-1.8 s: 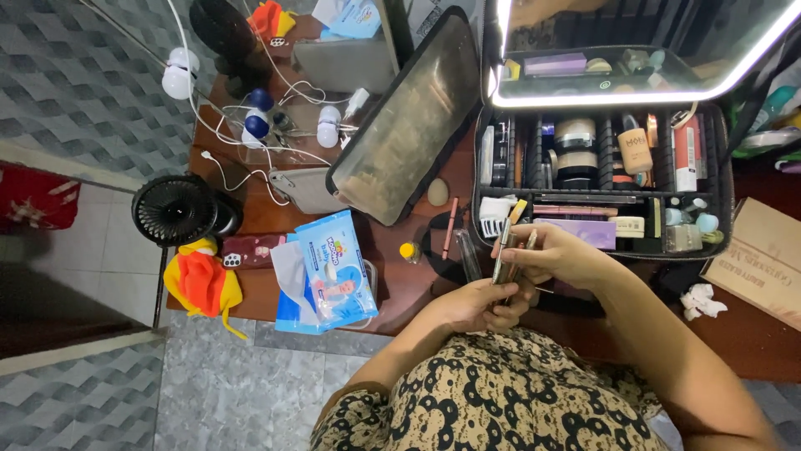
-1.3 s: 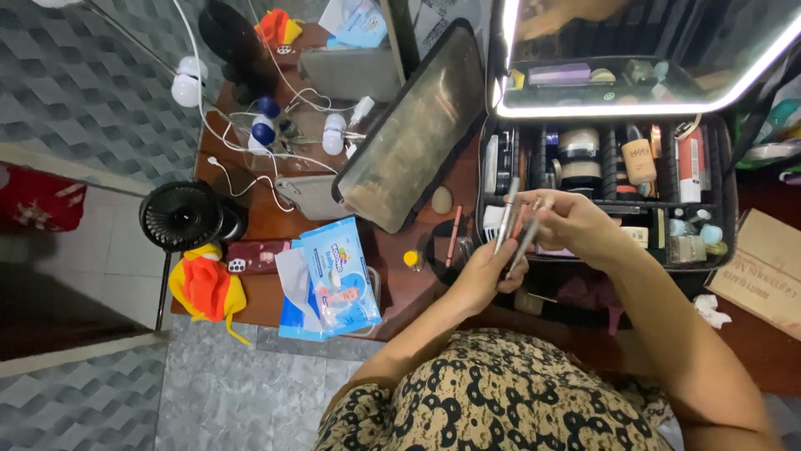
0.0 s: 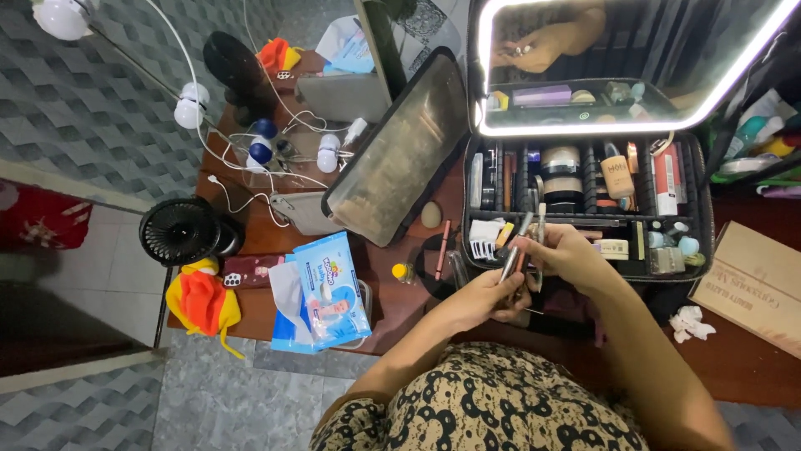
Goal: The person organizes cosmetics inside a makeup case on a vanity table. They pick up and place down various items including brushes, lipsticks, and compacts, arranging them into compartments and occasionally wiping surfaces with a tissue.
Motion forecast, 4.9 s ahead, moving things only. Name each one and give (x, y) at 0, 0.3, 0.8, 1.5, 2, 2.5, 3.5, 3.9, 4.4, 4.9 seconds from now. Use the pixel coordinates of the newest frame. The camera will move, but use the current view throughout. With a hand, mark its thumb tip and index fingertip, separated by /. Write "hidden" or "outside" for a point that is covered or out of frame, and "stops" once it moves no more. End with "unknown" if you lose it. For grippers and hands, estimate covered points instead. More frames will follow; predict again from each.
bunch of makeup pencils: (523, 244) (543, 169) (513, 165) (509, 176) stops
pink lip pencil: (443, 249) (443, 249) (443, 249) (443, 249) (440, 238) (462, 265) (471, 250) (510, 177) stops
clear plastic tool case: (458, 269) (458, 269) (458, 269) (458, 269) (458, 269) (458, 269) (458, 269) (458, 269) (458, 269) (457, 290)
small white wiping tissue: hidden hidden hidden hidden hidden (480, 239) (482, 288) (589, 303) (536, 309) (495, 313)
left hand: (523, 270)/(524, 289) (511, 265)/(532, 262) (489, 273)/(505, 269) (454, 270)/(458, 260) (439, 262)/(432, 236) (458, 255)/(467, 241) (472, 244)/(467, 227) (523, 165)/(500, 138) (451, 248)/(454, 241) (461, 302)/(457, 291)
right hand: (507, 238)/(519, 256) (531, 163)/(546, 183) (505, 164)/(526, 177) (503, 166)/(510, 156) (557, 179)/(545, 190) (484, 247)/(486, 234) (487, 297)/(477, 294) (595, 305)/(587, 285) (530, 315)/(521, 310) (478, 314)/(483, 309)

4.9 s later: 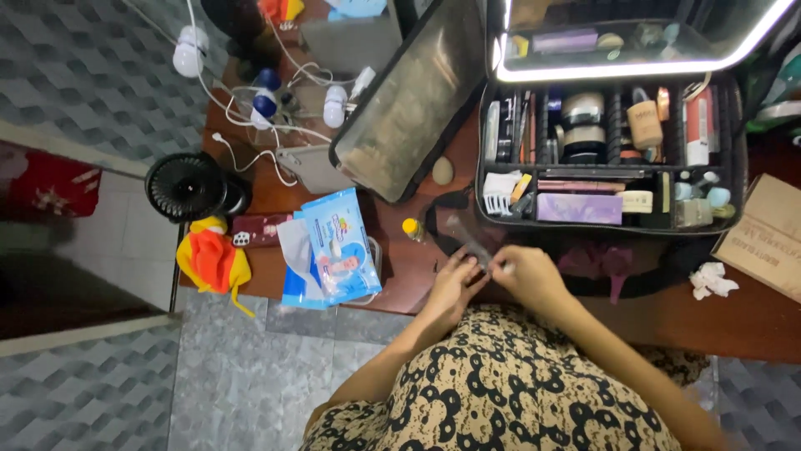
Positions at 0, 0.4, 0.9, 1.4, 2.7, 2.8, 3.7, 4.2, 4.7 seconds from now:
clear plastic tool case: (469, 241) (537, 168) hidden hidden (532, 124) (532, 124) hidden hidden hidden
square gold compact: hidden hidden hidden hidden (525, 230) (514, 248) (465, 209) (450, 214) (468, 226)
small white wiping tissue: (507, 268) hidden hidden hidden (508, 243) hidden hidden hidden hidden
left hand: (472, 258)/(468, 248) (499, 227)/(501, 203) (466, 235)/(478, 223) (510, 258)/(517, 249) (511, 220)/(534, 205) (511, 224)/(532, 208) (463, 205)/(458, 180) (454, 211)/(446, 192) (471, 232)/(470, 219)
right hand: (489, 269)/(494, 265) (537, 202)/(536, 206) (523, 143)/(536, 142) (526, 143)/(543, 147) (519, 244)/(517, 253) (531, 229)/(524, 242) (530, 135)/(528, 147) (522, 101)/(530, 110) (524, 118)/(530, 120)

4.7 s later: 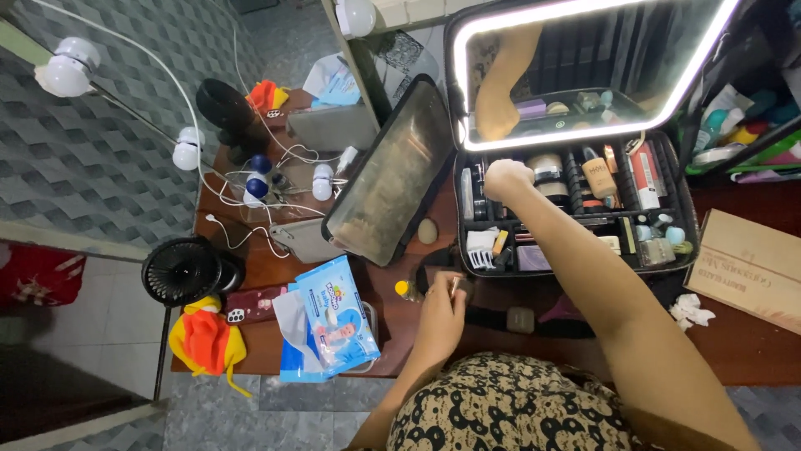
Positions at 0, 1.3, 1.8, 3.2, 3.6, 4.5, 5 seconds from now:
bunch of makeup pencils: hidden hidden hidden hidden (507, 191) (518, 167) (517, 166)
clear plastic tool case: hidden (611, 212) (613, 222) (619, 233) (615, 232) (626, 240) (638, 253)
square gold compact: (458, 287) (489, 316) stops
left hand: (462, 292)/(460, 280) (502, 182)/(499, 185) (506, 203)/(505, 186) (511, 174)/(514, 164) (517, 170)/(518, 166) (507, 175)/(510, 173) (500, 182)/(523, 156)
right hand: (495, 182)/(501, 183) (617, 217)/(622, 216) (619, 227)/(631, 231) (623, 236)/(635, 241) (621, 235)/(638, 240) (629, 243)/(638, 246) (646, 255)/(660, 262)

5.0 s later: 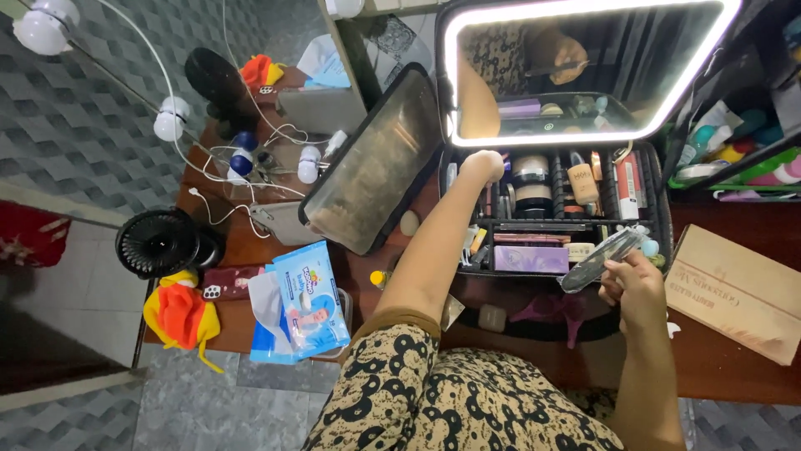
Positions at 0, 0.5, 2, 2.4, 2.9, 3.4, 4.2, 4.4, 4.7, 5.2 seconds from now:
bunch of makeup pencils: (501, 163) hidden (505, 155) (499, 160) (489, 180) (489, 178) (489, 172) (483, 175) (456, 169) (446, 175)
clear plastic tool case: (601, 259) (604, 264) (624, 270) (624, 273) (614, 268) (610, 260) (587, 232) (536, 192) (487, 179) hidden
left hand: (482, 178)/(508, 154) (491, 171)/(490, 158) (486, 174)/(508, 147) (499, 170)/(500, 157) (500, 162)/(489, 168) (496, 162)/(487, 168) (494, 172)/(488, 169) (488, 165)/(482, 162) (468, 169)/(460, 166) (454, 165)/(444, 156)
right hand: (610, 262)/(621, 270) (615, 268)/(623, 272) (631, 275)/(637, 282) (631, 276)/(636, 282) (620, 272)/(631, 281) (615, 268)/(623, 274) (588, 238)/(593, 234) (526, 197)/(536, 194) (489, 181)/(497, 186) (476, 176)/(480, 178)

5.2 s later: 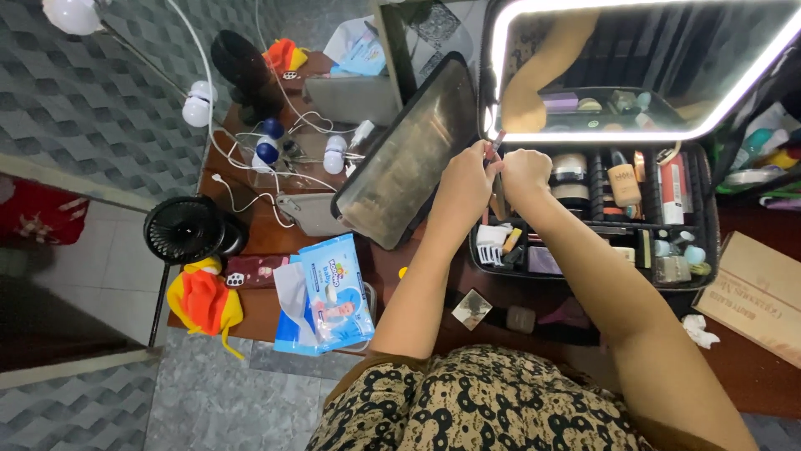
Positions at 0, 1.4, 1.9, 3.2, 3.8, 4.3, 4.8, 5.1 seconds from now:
bunch of makeup pencils: (494, 175) (524, 190) (525, 187) (507, 187) (491, 168) (527, 182) (521, 185) (519, 191)
left hand: (505, 166)/(493, 155) (533, 166)/(523, 168) (534, 166)/(522, 156) (512, 175)/(505, 173) (495, 163)/(492, 153) (532, 180)/(524, 157) (515, 164)/(506, 144) (487, 177)/(491, 147)
right hand: (512, 175)/(517, 177) (527, 219)/(528, 205) (520, 201)/(528, 188) (527, 199)/(528, 197) (519, 202)/(518, 197) (521, 213)/(529, 184) (522, 195)/(530, 175) (521, 203)/(518, 200)

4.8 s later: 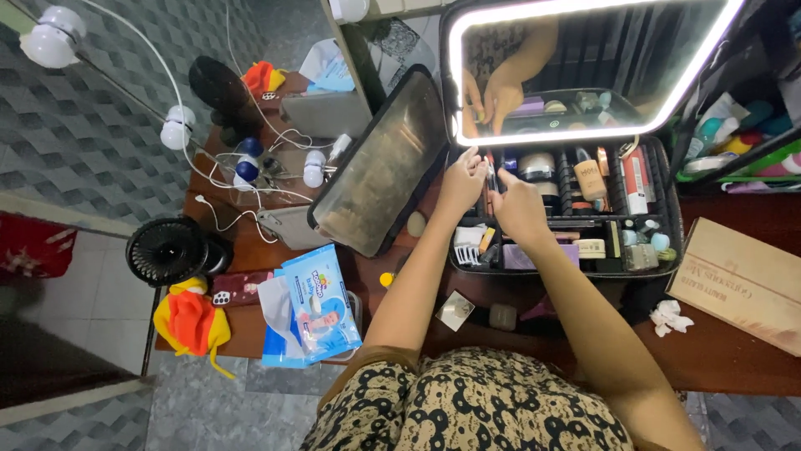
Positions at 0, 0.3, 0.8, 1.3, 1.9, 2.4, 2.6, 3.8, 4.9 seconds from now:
square gold compact: (454, 309) (454, 309) (458, 308) (463, 311) (459, 301) (463, 284) (469, 219) hidden hidden
small taupe compact: (503, 317) (503, 317) (501, 315) (500, 250) (495, 162) stops
small white wiping tissue: hidden hidden hidden (528, 257) hidden hidden hidden hidden (527, 220)
left hand: (483, 165)/(474, 147) (448, 176)/(450, 148) (462, 310)/(457, 291) (464, 322)/(456, 301) (456, 304)/(456, 286) (462, 287)/(454, 269) (469, 227)/(457, 197) (485, 232)/(478, 210) (455, 277)/(462, 271)
right hand: (492, 194)/(498, 174) (492, 201)/(490, 199) (508, 321)/(511, 306) (493, 259)/(507, 260) (488, 165)/(498, 156) (491, 169)/(490, 164) (502, 166)/(502, 160) (506, 298)/(503, 301) (513, 218)/(518, 219)

